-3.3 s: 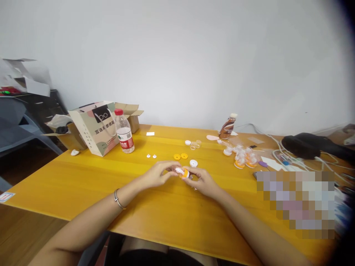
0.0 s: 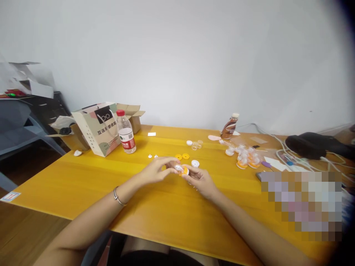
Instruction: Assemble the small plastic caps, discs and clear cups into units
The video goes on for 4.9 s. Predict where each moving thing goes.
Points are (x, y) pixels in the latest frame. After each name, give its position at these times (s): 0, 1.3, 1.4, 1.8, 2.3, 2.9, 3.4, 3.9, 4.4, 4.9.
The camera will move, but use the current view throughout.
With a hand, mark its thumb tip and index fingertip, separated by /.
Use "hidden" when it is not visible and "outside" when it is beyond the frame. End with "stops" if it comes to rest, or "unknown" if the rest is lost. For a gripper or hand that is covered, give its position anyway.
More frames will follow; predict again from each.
assembled orange and white unit with clear cup: (183, 171) (180, 173) (180, 172) (182, 172) (183, 171) (183, 175) (184, 174) (206, 156) (229, 154) (230, 154)
left hand: (177, 170)/(179, 166) (174, 173)/(181, 164) (175, 170)/(180, 160) (176, 171)/(180, 163) (177, 170)/(180, 165) (178, 172)/(183, 167) (181, 174)/(179, 171) (178, 172)/(181, 157) (152, 153)/(155, 151) (160, 156)/(162, 157)
right hand: (183, 177)/(178, 167) (183, 174)/(177, 173) (182, 175)/(178, 170) (183, 176)/(178, 168) (183, 175)/(180, 168) (185, 175)/(181, 173) (184, 178)/(181, 174) (204, 159)/(205, 154) (225, 157)/(229, 154) (230, 157)/(234, 150)

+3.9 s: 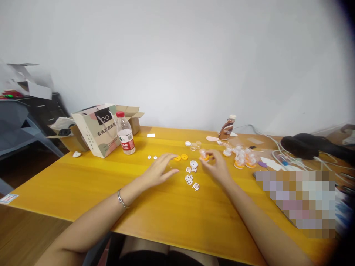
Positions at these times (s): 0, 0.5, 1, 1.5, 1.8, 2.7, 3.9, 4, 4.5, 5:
assembled orange and white unit with clear cup: (204, 156) (226, 155) (227, 154) (227, 155) hidden hidden (229, 157) stops
orange plastic disc: (177, 158) (177, 158) (177, 158) (177, 158) (177, 158) (179, 181) (178, 186) (177, 185) (180, 186) (180, 185)
small white plastic peg: (155, 157) (155, 157) (158, 157) (158, 159) hidden hidden (177, 185) (177, 185) hidden hidden
left hand: (177, 172)/(179, 157) (152, 154)/(154, 152) (159, 157)/(161, 158) (160, 160)/(161, 162) (180, 187)/(182, 187) (179, 187)/(180, 177) (171, 167)/(170, 169) (174, 176)/(174, 176) (178, 186)/(179, 186) (179, 186)/(177, 185)
right hand: (202, 160)/(203, 155) (223, 157)/(226, 154) (228, 157)/(231, 150) (224, 154)/(229, 146) (220, 154)/(221, 148) (215, 156)/(215, 149) (180, 191)/(178, 182) stops

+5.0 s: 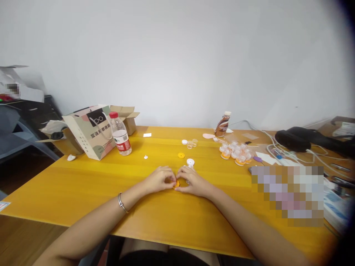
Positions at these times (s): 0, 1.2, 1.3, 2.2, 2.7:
orange plastic disc: (177, 184) (176, 182) (177, 177) (179, 168) (178, 170)
left hand: (176, 185)/(175, 183) (175, 182)/(174, 181) (175, 179)/(174, 178) (154, 173)/(154, 174) (174, 173)/(176, 173)
right hand: (177, 189)/(177, 183) (176, 186)/(175, 180) (176, 183)/(174, 175) (179, 173)/(180, 165) (179, 173)/(178, 166)

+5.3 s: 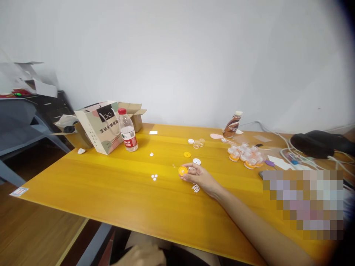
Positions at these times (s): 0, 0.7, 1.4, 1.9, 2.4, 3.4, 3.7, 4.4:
orange plastic disc: (183, 171) (184, 171) (187, 171) (186, 170) (185, 171) (180, 176) (180, 176) (198, 157)
tiny white plastic gear: (154, 180) (154, 180) (154, 180) (156, 175) (163, 176) (179, 177) (179, 178) (201, 157)
right hand: (185, 176)/(184, 168) (186, 174)/(184, 167) (187, 172)/(185, 166) (186, 172)/(184, 166) (185, 173)/(182, 165) (181, 178)/(183, 170) (180, 178)/(183, 171) (197, 161)/(198, 154)

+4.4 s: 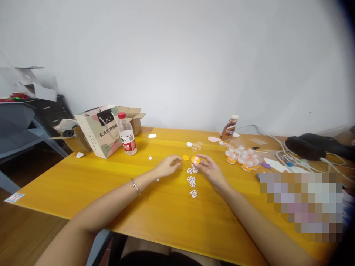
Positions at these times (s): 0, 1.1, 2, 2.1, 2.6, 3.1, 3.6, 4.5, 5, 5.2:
orange plastic disc: (196, 160) (193, 161) (186, 169) stops
round white plastic cap: hidden (183, 157) (182, 168) (183, 169) (182, 171) (182, 171) (182, 169) (181, 171) (172, 188) (175, 184)
tiny white plastic gear: (198, 160) (195, 162) hidden hidden hidden hidden hidden hidden (184, 168) (184, 169)
left hand: (180, 164)/(183, 161) (183, 157)/(182, 157) (185, 171)/(186, 165) (184, 172)/(186, 166) (184, 174)/(185, 169) (184, 173)/(184, 170) (184, 173)/(186, 165) (183, 172)/(184, 171) (172, 193)/(177, 187) (175, 190)/(180, 184)
right hand: (195, 164)/(196, 157) (192, 165)/(194, 158) (185, 174)/(184, 165) (185, 174)/(184, 165) (186, 176)/(181, 167) (187, 176)/(181, 168) (186, 174)/(183, 165) (183, 176)/(181, 169) (185, 174)/(184, 166) (185, 174)/(184, 165)

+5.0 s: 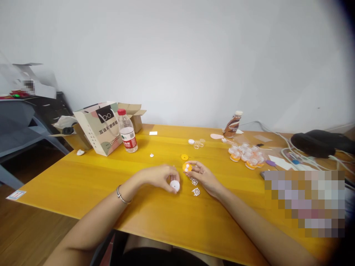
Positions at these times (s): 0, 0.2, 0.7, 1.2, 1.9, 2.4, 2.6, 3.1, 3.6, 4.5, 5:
round white plastic cap: (175, 186) (177, 182) (180, 164) (184, 169) (185, 169) (184, 169) (182, 168) (180, 186) stops
white spoked plastic disc: (194, 178) (194, 178) (194, 178) (194, 178) (194, 178) (194, 178) (194, 178) (194, 178) (191, 177) (189, 171) (186, 168)
left hand: (175, 191)/(179, 185) (177, 188)/(182, 182) (181, 165)/(184, 162) (184, 171)/(187, 168) (184, 172)/(186, 170) (185, 174)/(188, 167) (184, 173)/(187, 166) (180, 194)/(187, 187) (167, 160)/(170, 160) (182, 171)/(192, 170) (181, 169)/(182, 169)
right hand: (188, 172)/(187, 164) (188, 172)/(187, 163) (187, 172)/(188, 166) (186, 173)/(185, 167) (187, 174)/(185, 168) (186, 175)/(186, 169) (186, 173)/(188, 165) (198, 169)/(200, 169) (191, 181)/(194, 178) (192, 165)/(192, 170) (192, 166)/(191, 168)

